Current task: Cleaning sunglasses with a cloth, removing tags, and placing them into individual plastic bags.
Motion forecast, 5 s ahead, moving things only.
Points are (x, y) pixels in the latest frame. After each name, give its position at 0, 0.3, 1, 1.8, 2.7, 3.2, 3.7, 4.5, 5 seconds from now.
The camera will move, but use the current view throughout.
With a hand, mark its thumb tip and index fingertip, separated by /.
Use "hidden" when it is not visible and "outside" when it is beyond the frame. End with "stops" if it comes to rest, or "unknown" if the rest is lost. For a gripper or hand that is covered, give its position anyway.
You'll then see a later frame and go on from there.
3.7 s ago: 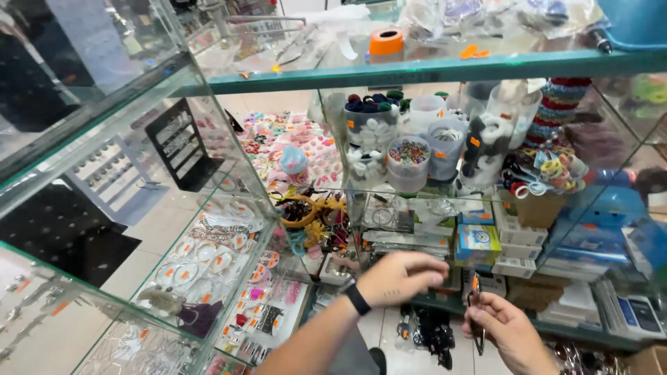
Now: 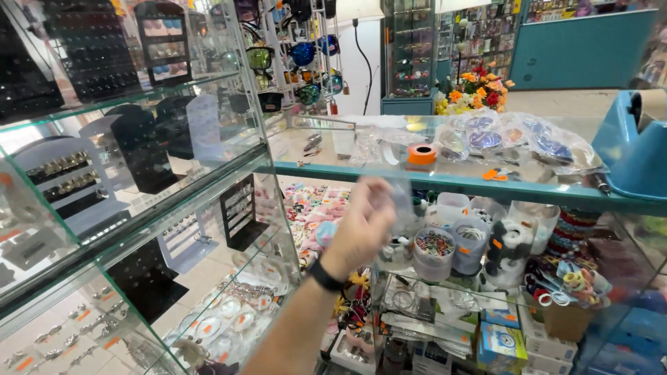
clear plastic sleeve bag: (394, 203) outside outside outside outside outside outside outside outside
left hand: (393, 209)/(393, 190) (469, 362)/(469, 359) outside outside outside outside outside outside outside

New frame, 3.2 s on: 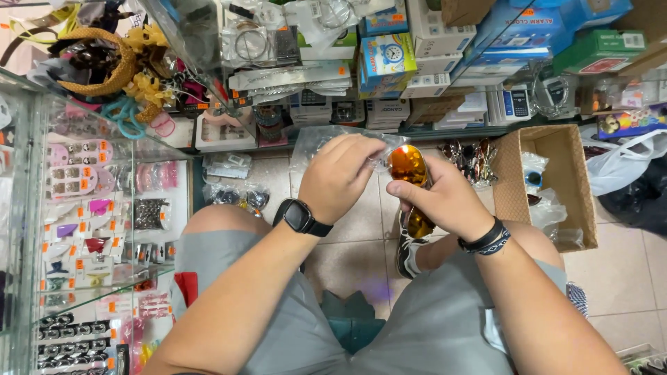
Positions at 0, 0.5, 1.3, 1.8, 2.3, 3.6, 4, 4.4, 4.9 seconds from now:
amber-lens aviator sunglasses: (413, 190) (412, 194) (406, 188) (416, 197) (401, 162) (372, 189) (392, 178) (399, 167) (394, 188)
clear plastic sleeve bag: (331, 146) (341, 146) (357, 122) (350, 153) (397, 170) (374, 183) (395, 169) (403, 159) (397, 178)
left hand: (376, 155)/(383, 146) (382, 178)/(406, 150) (390, 165)/(400, 148) (398, 171)/(397, 150) (390, 166)/(387, 148) (383, 141)/(376, 130) (393, 193)/(397, 172) (397, 187)/(400, 163) (404, 189)/(394, 182)
right hand: (391, 184)/(396, 178) (389, 190)/(390, 174) (375, 199)/(393, 131) (413, 147)/(405, 165) (417, 171)/(425, 125) (402, 172)/(400, 170) (438, 150)/(428, 144) (436, 143)/(442, 121) (418, 157)/(417, 152)

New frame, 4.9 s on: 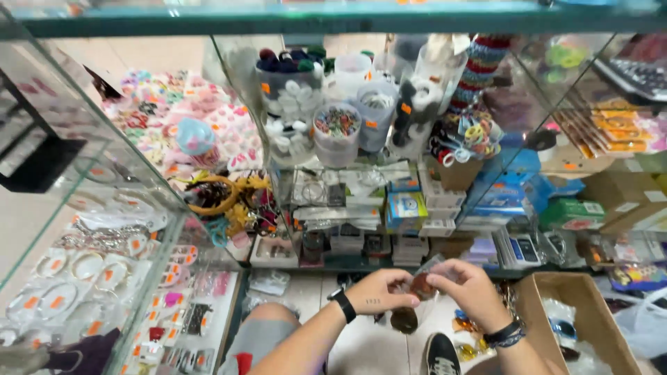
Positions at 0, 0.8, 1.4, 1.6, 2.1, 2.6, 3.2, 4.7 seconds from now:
amber-lens aviator sunglasses: (413, 302) outside outside stops
clear plastic sleeve bag: (415, 294) outside stops
white label backing strip: hidden hidden hidden hidden hidden outside (390, 271) (381, 11)
orange price sticker: hidden hidden hidden hidden hidden (296, 17) (387, 304) hidden
left hand: (419, 299)/(412, 295) outside outside outside (276, 1)/outside outside (392, 247)/(390, 270) outside/(400, 16)
right hand: (430, 278)/(429, 275) (398, 309)/(394, 302) (405, 306)/(399, 296) (400, 307)/(396, 298) (395, 308)/(393, 301) (401, 297)/(395, 289) (397, 301)/(396, 269) (404, 286)/(403, 290)

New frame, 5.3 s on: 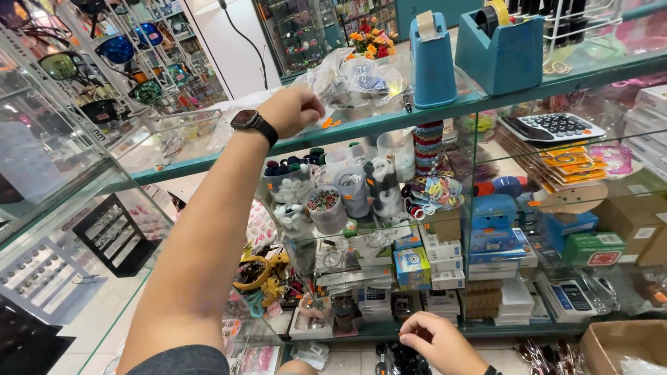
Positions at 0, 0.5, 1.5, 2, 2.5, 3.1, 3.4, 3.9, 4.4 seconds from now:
white label backing strip: hidden hidden (304, 130) (321, 118) stops
orange price sticker: hidden hidden hidden hidden hidden (402, 343) (403, 339) (402, 324) (438, 286)
orange price sticker: (327, 123) (327, 123) hidden hidden hidden hidden (274, 127) hidden hidden
left hand: (317, 113)/(321, 118) (322, 112)/(334, 114) (315, 124)/(308, 119) (310, 117)/(319, 125) (316, 123)/(319, 128) (298, 121)/(303, 122) (287, 113)/(290, 110) (356, 233)/(352, 236) (413, 284)/(416, 279)
right hand: (402, 335)/(400, 337) (400, 336)/(399, 340) (398, 339)/(398, 344) (401, 341)/(401, 346) (402, 341)/(401, 345) (402, 341)/(402, 345) (404, 338)/(404, 343) (406, 324)/(405, 326) (446, 288)/(441, 285)

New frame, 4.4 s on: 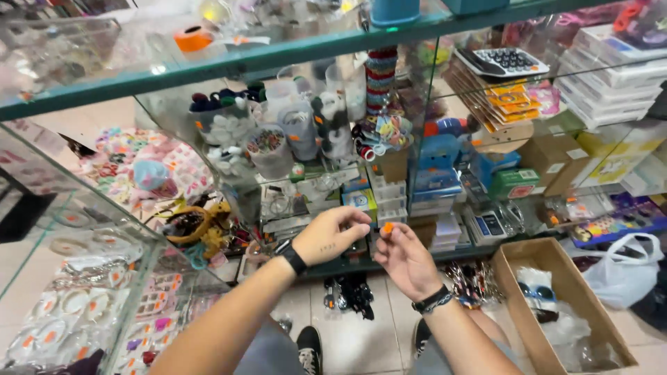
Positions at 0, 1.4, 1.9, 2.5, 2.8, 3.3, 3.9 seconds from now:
left hand: (366, 228)/(368, 222) (378, 303)/(378, 296) (378, 305)/(379, 298) (385, 300)/(389, 302) (391, 307)/(394, 303) (384, 309)/(386, 304) (382, 313)/(383, 308)
right hand: (395, 230)/(391, 227) (426, 97)/(423, 113) outside outside outside outside outside

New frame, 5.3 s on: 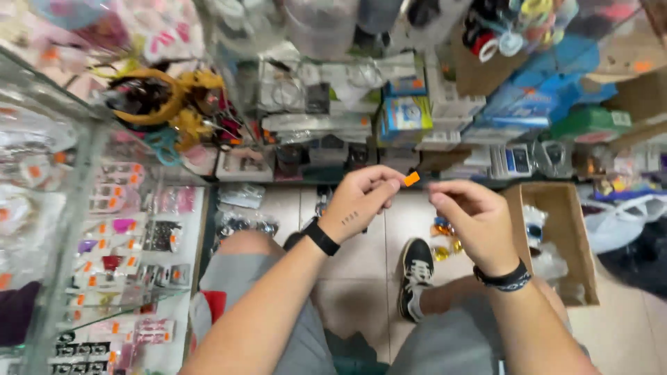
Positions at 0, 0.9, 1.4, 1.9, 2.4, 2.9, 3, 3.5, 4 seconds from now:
orange price sticker: (412, 179) (413, 193) (414, 194) (414, 194) (415, 193) (416, 196) (416, 197) (416, 196) (411, 198)
piece of clear tape: (427, 184) (414, 192) (415, 193) (415, 193) (416, 193) (417, 195) (417, 195) stops
left hand: (396, 183)/(406, 179) (402, 193)/(410, 197) (403, 194)/(411, 197) (403, 194)/(411, 197) (402, 193)/(409, 200) (402, 193)/(410, 198) (401, 193)/(410, 200) (408, 198)/(405, 201) (402, 194)/(406, 202)
right hand: (432, 195)/(435, 183) (421, 193)/(421, 190) (420, 193)/(420, 191) (420, 194)/(420, 190) (416, 197)/(426, 174) (428, 195)/(422, 177) (422, 198)/(422, 178) (427, 192)/(424, 178) (420, 192)/(423, 172)

